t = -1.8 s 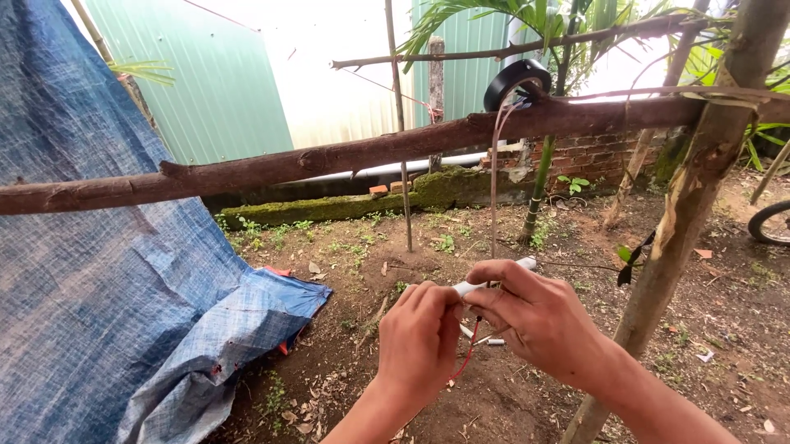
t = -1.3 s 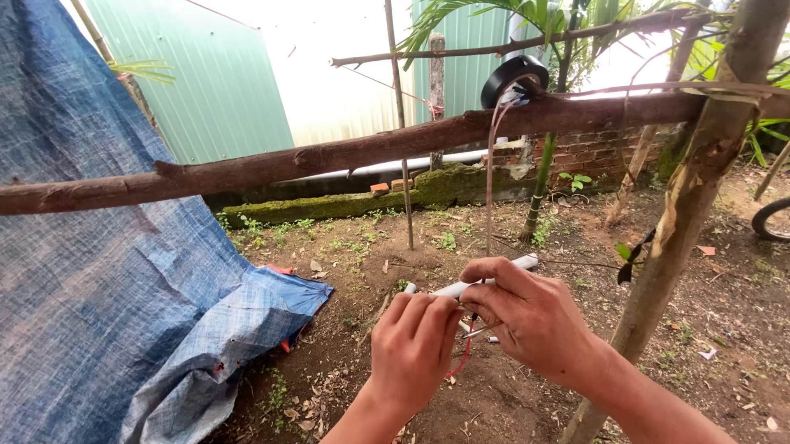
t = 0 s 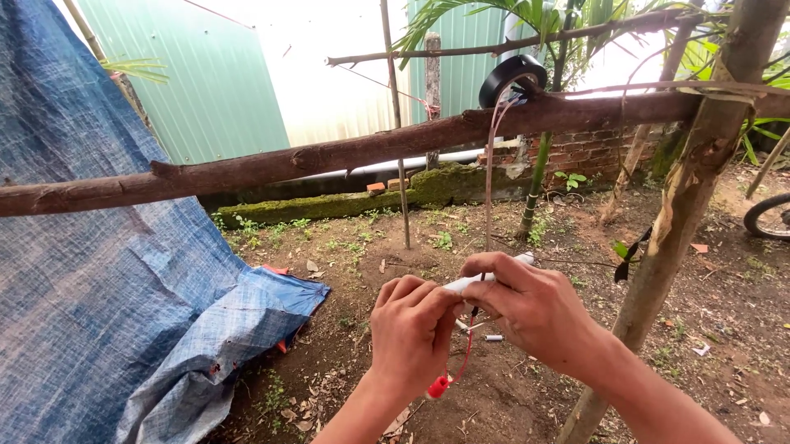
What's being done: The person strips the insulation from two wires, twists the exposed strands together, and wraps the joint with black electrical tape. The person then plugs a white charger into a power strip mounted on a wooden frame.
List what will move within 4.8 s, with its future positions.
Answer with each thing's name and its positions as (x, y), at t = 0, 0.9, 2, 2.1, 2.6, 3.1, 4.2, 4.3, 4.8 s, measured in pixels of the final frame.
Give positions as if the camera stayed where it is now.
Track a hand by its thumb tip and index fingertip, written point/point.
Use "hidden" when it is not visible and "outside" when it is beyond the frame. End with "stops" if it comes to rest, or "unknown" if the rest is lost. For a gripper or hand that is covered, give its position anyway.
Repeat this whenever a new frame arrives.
roll of black electrical tape: (512, 80) (512, 80) (512, 80) (510, 81) (529, 248) (429, 403) (424, 434) (431, 433) (455, 419)
screwdriver with yellow and red handle: (485, 322) (537, 300) (558, 44) (546, 46) (620, 279) (493, 409) hidden hidden hidden
small red bulb socket with red leads: (437, 387) (450, 379) (449, 361) stops
left hand: (466, 301)/(461, 299) (458, 321)/(465, 308) (420, 322)/(423, 309) (409, 329)/(415, 314) (424, 365)/(410, 340) (432, 416)/(422, 386) outside/(436, 426) (431, 442)/(438, 423) (461, 439)/(452, 377)
right hand: (471, 299)/(461, 285) (490, 293)/(486, 276) (543, 85)/(550, 36) (542, 83)/(538, 55) (565, 256)/(576, 242) (449, 421)/(445, 396) (444, 418)/(452, 431) (452, 419)/(457, 430) (469, 402)/(469, 407)

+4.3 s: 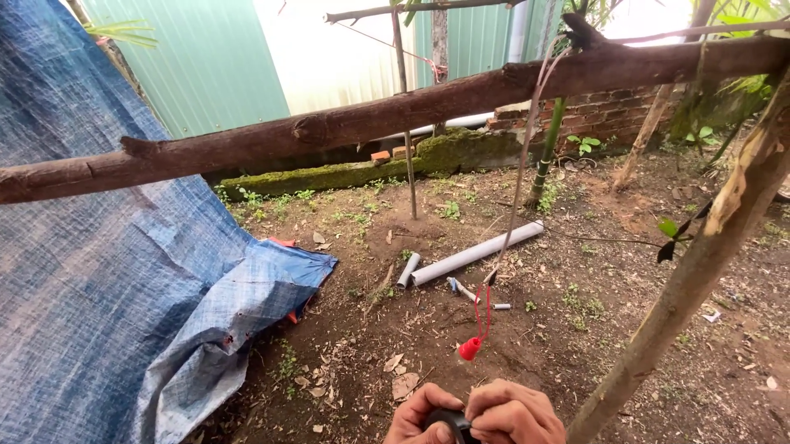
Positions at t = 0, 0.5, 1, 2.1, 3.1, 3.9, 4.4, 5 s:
roll of black electrical tape: (449, 425) (477, 414) (470, 419) (510, 413) (473, 340) (452, 341) (441, 335) (440, 324)
screwdriver with yellow and red handle: hidden hidden (527, 411) hidden (492, 329) (439, 298) (435, 287) (445, 270)
pale two-strand electrical wire: (521, 173) (521, 173) (521, 173) (521, 173) (502, 181) (497, 174) (497, 172) (503, 169)
small red bulb socket with red leads: (469, 349) (469, 349) (469, 349) (469, 349) hidden (343, 380) (341, 374) (332, 359)
left hand: (447, 429)/(454, 408) (484, 435)/(470, 364) (492, 440)/(458, 360) (472, 356)/(455, 306) (452, 305)/(441, 289) (424, 310)/(420, 306) (427, 306)/(410, 316) (425, 298)/(419, 299)
right hand: (475, 418)/(480, 428) (493, 398)/(492, 401) (478, 424)/(468, 397) (512, 386)/(513, 382) (478, 303)/(476, 294) (438, 286)/(434, 281) (432, 282)/(433, 277) (433, 276)/(436, 242)

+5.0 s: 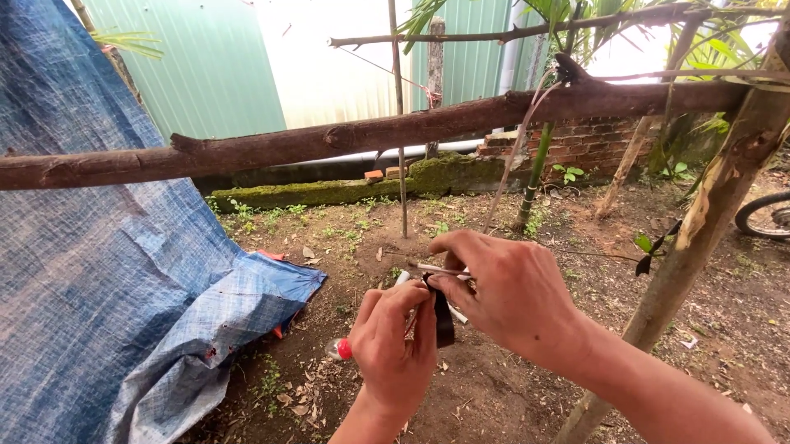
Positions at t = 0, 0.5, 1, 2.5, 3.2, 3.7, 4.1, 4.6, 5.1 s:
roll of black electrical tape: (442, 319) (441, 320) (457, 321) (457, 314) (466, 281) (461, 316) (461, 316) (477, 300) (479, 281)
screwdriver with yellow and red handle: (447, 271) (435, 290) (432, 288) (495, 312) (496, 299) (505, 328) (489, 394) (486, 370) (486, 366)
small red bulb socket with red leads: (341, 349) (339, 346) (365, 362) hidden hidden hidden hidden hidden hidden
left hand: (429, 295)/(424, 295) (428, 294)/(421, 292) (441, 299)/(404, 273) (448, 291)/(444, 288) (467, 298)/(464, 299) (453, 287)/(451, 284) (460, 285)/(457, 285) (469, 286)/(465, 288) (475, 289)/(474, 292)
right hand: (435, 277)/(439, 246) (431, 289)/(433, 276) (443, 279)/(457, 285) (455, 327)/(455, 314) (462, 298)/(474, 313) (494, 314)/(470, 306) (476, 356)/(466, 312) (481, 330)/(465, 301) (484, 312)/(473, 290)

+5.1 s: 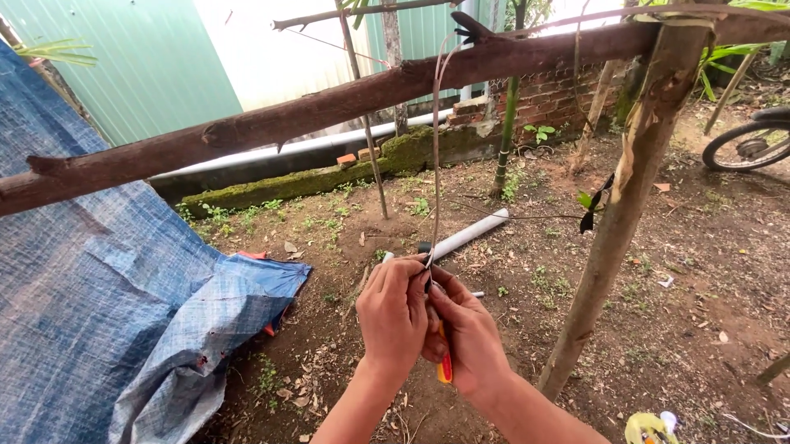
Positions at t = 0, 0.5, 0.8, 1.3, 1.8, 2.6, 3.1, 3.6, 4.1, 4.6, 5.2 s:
roll of black electrical tape: (426, 261) (434, 241) (456, 235) (537, 142) (478, 10) (477, 18) stops
screwdriver with yellow and red handle: (442, 345) (449, 314) (457, 290) (582, 201) (514, 8) (489, 175) (476, 269) (468, 273) (462, 275) (454, 292) (447, 310)
small red bulb socket with red leads: hidden hidden hidden (416, 325) (396, 366) (410, 369) (399, 353) (408, 331) (406, 306) (402, 320) (398, 336)
left hand: (421, 271)/(420, 274) (423, 278)/(426, 279) (431, 317)/(439, 317) (426, 274)/(421, 270) (412, 287)/(415, 286) (423, 291)/(429, 283) (418, 285)/(423, 285) (395, 271)/(399, 266) (393, 268)/(387, 259) (388, 274)/(378, 268) (405, 298)/(384, 287)
right hand: (434, 292)/(423, 271) (440, 264)/(440, 262) (453, 238)/(445, 244) (530, 187)/(546, 167) (498, 43)/outside (463, 261)/(448, 249) (434, 279)/(438, 281) (428, 290)/(427, 283) (422, 282)/(419, 270) (416, 294)/(402, 265) (411, 286)/(406, 281)

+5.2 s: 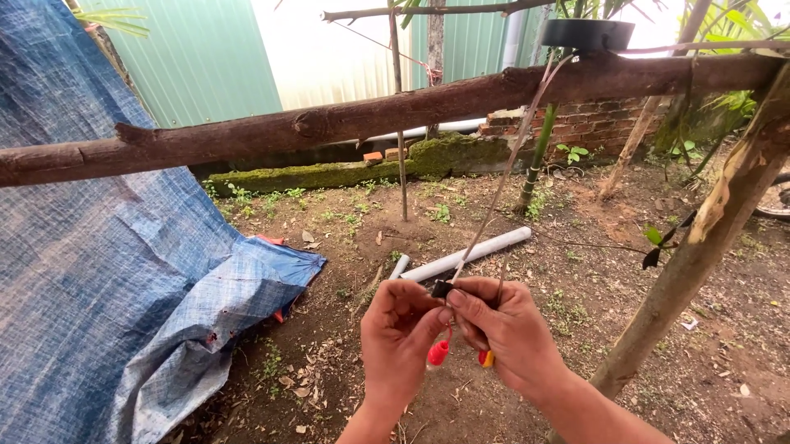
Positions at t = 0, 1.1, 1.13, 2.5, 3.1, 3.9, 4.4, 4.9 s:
screwdriver with yellow and red handle: (491, 333) (496, 327) (496, 327) (493, 328) (486, 325) (498, 307) (499, 307) (488, 314)
small red bulb socket with red leads: (438, 353) (439, 358) (440, 356) (448, 368) (441, 341) (431, 351) (433, 357) (435, 363)
left hand: (451, 315)/(430, 300) (417, 302)/(415, 269) (419, 300)/(416, 268) (465, 295)/(466, 292) (446, 278)/(445, 277) (441, 278)/(439, 277) (444, 278)/(437, 272) (443, 300)/(415, 266)
right hand: (455, 302)/(450, 296) (461, 304)/(452, 299) (461, 304)/(451, 298) (458, 307)/(462, 317) (452, 303)/(438, 305) (466, 277)/(462, 280) (464, 284)/(457, 279) (450, 293)/(445, 285)

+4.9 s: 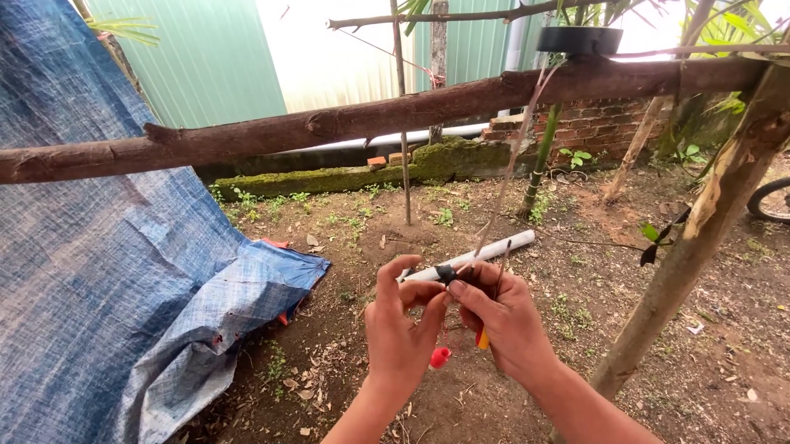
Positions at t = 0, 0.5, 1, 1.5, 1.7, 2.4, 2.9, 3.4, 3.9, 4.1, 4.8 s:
screwdriver with yellow and red handle: (491, 311) (495, 313) (505, 297) (510, 299) (511, 292) (508, 304) (492, 305) (489, 302) (492, 294) (498, 285) (492, 296)
small red bulb socket with red leads: (439, 358) (449, 361) (442, 366) (455, 384) (454, 373) (443, 358) (436, 347) (430, 336) (420, 345) (416, 348) (402, 361)
left hand: (447, 297)/(420, 263) (451, 294)/(451, 277) (450, 296)/(452, 284) (455, 293)/(461, 285) (452, 291)/(456, 282) (450, 282)/(444, 273) (438, 291)/(433, 261) (439, 286)/(434, 278) (438, 289)/(438, 290) (438, 291)/(439, 286) (436, 293)/(443, 296)
right hand: (454, 290)/(449, 282) (457, 286)/(458, 281) (464, 278)/(466, 273) (467, 284)/(462, 275) (463, 282)/(463, 278) (460, 299)/(451, 278) (454, 287)/(444, 280) (449, 285)/(443, 279) (448, 281)/(438, 279) (449, 279)/(443, 283) (443, 286)/(439, 271)

